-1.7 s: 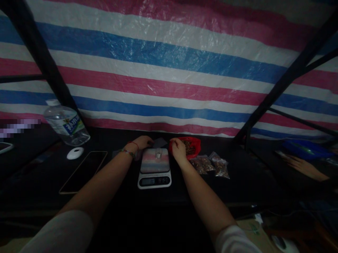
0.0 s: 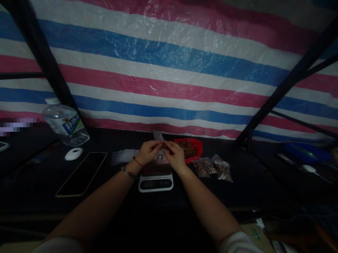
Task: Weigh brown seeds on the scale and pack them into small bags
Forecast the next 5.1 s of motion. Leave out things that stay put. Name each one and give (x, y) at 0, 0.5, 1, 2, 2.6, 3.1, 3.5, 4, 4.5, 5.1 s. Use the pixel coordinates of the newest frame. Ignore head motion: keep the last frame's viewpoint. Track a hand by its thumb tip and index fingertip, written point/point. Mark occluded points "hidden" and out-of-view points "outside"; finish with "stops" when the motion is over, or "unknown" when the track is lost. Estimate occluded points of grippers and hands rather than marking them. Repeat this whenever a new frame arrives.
small clear zip bag: (158, 137) (156, 141) (157, 141) (160, 150) (152, 140) (148, 141) stops
left hand: (161, 145)/(164, 144) (163, 148)/(163, 150) (164, 147)/(164, 151) (163, 157)/(168, 142) (156, 147)/(156, 135) (152, 143)/(149, 135) stops
right hand: (163, 149)/(162, 141) (165, 148)/(162, 148) (168, 147)/(167, 151) (161, 152)/(162, 145) (180, 139)/(175, 138) unknown

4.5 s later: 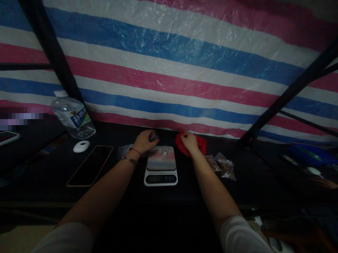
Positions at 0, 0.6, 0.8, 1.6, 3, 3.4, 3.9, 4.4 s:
portion of brown seeds: hidden hidden hidden hidden (180, 142) (165, 146) stops
right hand: (181, 136)/(181, 139) (186, 139)/(184, 138) (182, 147)/(180, 141) unknown

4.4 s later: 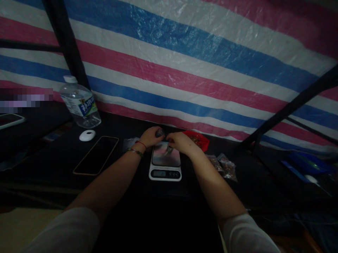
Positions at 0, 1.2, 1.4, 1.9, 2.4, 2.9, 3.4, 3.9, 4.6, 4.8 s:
right hand: (171, 144)/(166, 141) (183, 136)/(181, 137) (189, 142)/(187, 141) (189, 149)/(186, 145) (190, 147)/(188, 145) (189, 148)/(187, 146) (191, 149)/(187, 146) (192, 148)/(189, 146) (193, 146)/(192, 144) (193, 146)/(192, 145)

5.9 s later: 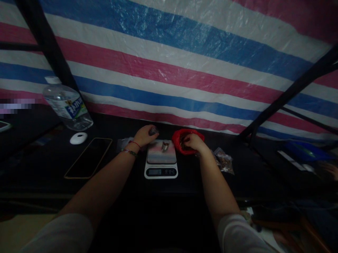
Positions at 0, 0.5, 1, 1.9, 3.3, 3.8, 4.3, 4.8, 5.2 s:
right hand: (186, 144)/(184, 142) (187, 142)/(184, 140) (182, 146)/(180, 142) (184, 144)/(182, 142) (187, 140)/(184, 138) (166, 142)/(163, 143) (172, 136)/(168, 135) (182, 146)/(178, 142) (184, 144)/(179, 142)

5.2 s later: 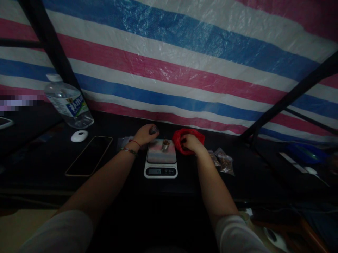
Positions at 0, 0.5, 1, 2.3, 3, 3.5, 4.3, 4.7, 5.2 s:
small clear zip bag: (153, 130) (154, 130) (154, 130) (153, 130) (154, 129) (154, 130) (162, 136) (162, 136) (160, 133)
small clear measuring cup: (165, 145) (165, 145) (165, 145) (165, 145) (165, 145) (165, 145) (173, 135) stops
portion of brown seeds: (165, 145) (165, 145) (165, 145) (165, 145) (165, 145) (166, 144) (172, 135) (167, 135) hidden
left hand: (159, 133)/(157, 128) (158, 133)/(157, 128) (158, 133)/(157, 127) (158, 133)/(157, 128) (159, 133)/(157, 126) (160, 134)/(157, 125) (168, 143)/(168, 134) (169, 143)/(168, 133) (167, 139)/(165, 130)
right hand: (184, 144)/(180, 142) (187, 141)/(183, 140) (173, 137)/(170, 137) (169, 143)/(168, 141) (182, 131)/(177, 131) (164, 150)/(164, 135) (169, 140)/(171, 129) stops

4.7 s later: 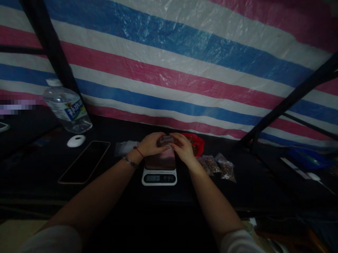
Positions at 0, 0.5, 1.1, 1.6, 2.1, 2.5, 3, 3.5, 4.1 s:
small clear zip bag: (161, 141) (159, 138) (145, 127) stops
small clear measuring cup: (168, 140) (171, 141) (164, 149) stops
left hand: (168, 148)/(167, 138) (166, 144)/(164, 135) (151, 129)/(146, 122) (151, 129)/(146, 122) (153, 131)/(148, 124) stops
right hand: (169, 144)/(169, 135) (171, 145)/(170, 133) (163, 152)/(162, 141) (180, 138)/(178, 137) (181, 149)/(181, 143) (183, 150)/(181, 144) (183, 149)/(180, 147) (185, 147)/(181, 145) (184, 153)/(181, 148)

